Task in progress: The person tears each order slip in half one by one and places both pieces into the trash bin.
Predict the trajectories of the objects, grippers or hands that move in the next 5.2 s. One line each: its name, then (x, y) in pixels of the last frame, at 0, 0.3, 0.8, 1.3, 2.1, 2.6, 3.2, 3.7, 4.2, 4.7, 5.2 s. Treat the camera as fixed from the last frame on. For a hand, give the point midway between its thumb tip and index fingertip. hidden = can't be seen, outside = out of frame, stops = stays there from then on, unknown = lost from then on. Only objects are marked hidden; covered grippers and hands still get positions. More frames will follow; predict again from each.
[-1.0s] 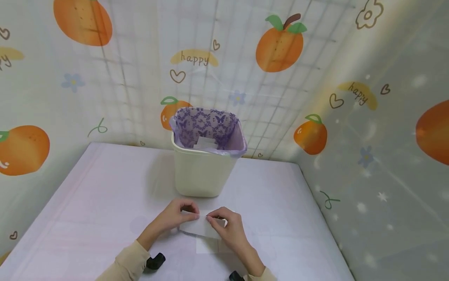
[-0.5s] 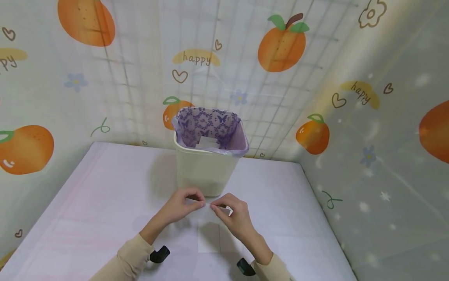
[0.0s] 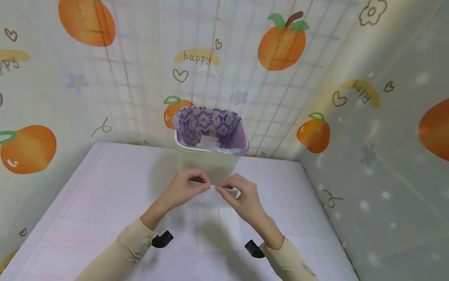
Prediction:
white paper order slip: (213, 195) (218, 188) (220, 181) (220, 171) (221, 147) (220, 132) (221, 117) (220, 109) (222, 107) (218, 105) (206, 114)
left hand: (226, 184) (229, 178) (231, 169) (231, 160) (233, 137) (233, 119) (234, 105) (235, 97) (238, 95) (231, 100) (228, 104)
right hand: (233, 187) (237, 178) (240, 171) (240, 162) (240, 139) (239, 122) (241, 107) (241, 100) (244, 98) (238, 94) (239, 82)

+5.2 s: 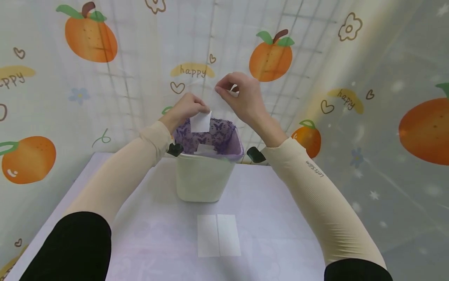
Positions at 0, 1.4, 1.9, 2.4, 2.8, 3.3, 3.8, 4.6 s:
left hand: (223, 113) (198, 106) (184, 110) (173, 119) (170, 131) (174, 146) (181, 158) (179, 174)

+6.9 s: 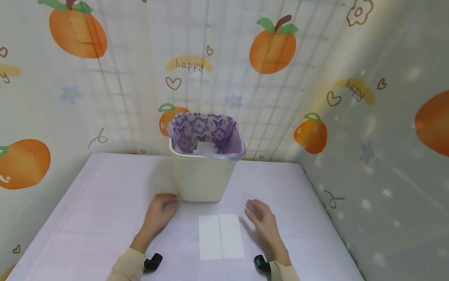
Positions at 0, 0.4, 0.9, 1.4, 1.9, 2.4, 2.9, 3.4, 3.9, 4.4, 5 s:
white paper order slip: (210, 237) (210, 237) (210, 237) (209, 237) (210, 237) (210, 235) (209, 222) (208, 217) (208, 222) (207, 219) (206, 219)
left hand: (194, 202) (204, 207) (214, 215) (220, 222) (218, 227) (215, 223) (212, 215) (213, 212) (213, 210) stops
right hand: (260, 203) (260, 205) (259, 207) (259, 207) (259, 208) (260, 207) (253, 206) (234, 212) (233, 218) (232, 210) (230, 206)

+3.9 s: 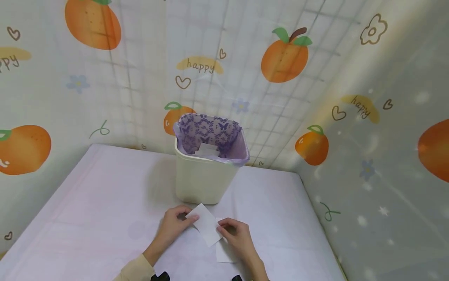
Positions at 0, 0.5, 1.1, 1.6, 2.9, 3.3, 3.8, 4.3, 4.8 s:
white paper order slip: (206, 225) (205, 222) (205, 221) (201, 228) (200, 228) (201, 227) (205, 216) (209, 203) (213, 186)
left hand: (212, 213) (210, 213) (211, 211) (213, 214) (214, 215) (215, 211) (219, 200) (222, 187) (226, 174)
right hand: (231, 222) (231, 214) (229, 210) (221, 215) (220, 216) (219, 214) (224, 203) (228, 191) (233, 176)

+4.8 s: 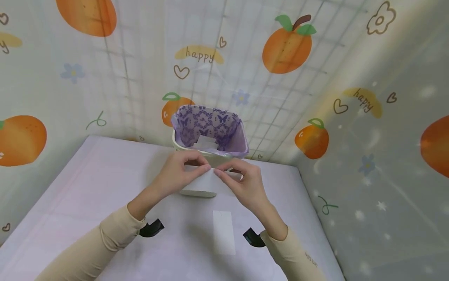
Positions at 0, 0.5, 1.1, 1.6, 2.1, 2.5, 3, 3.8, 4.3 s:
white paper order slip: (211, 180) (215, 167) (215, 148) (216, 133) (218, 121) (217, 112) (221, 103) (221, 106) (219, 109)
left hand: (224, 168) (228, 153) (229, 136) (232, 120) (234, 109) (233, 101) (236, 94) (236, 97) (231, 104)
right hand: (231, 170) (236, 158) (236, 139) (238, 124) (241, 112) (240, 104) (242, 97) stops

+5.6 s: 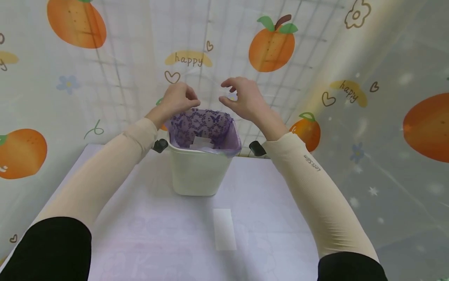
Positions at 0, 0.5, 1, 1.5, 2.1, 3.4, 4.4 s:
left hand: (213, 104) (207, 105) (197, 101) (181, 103) (172, 113) (155, 144) (153, 167)

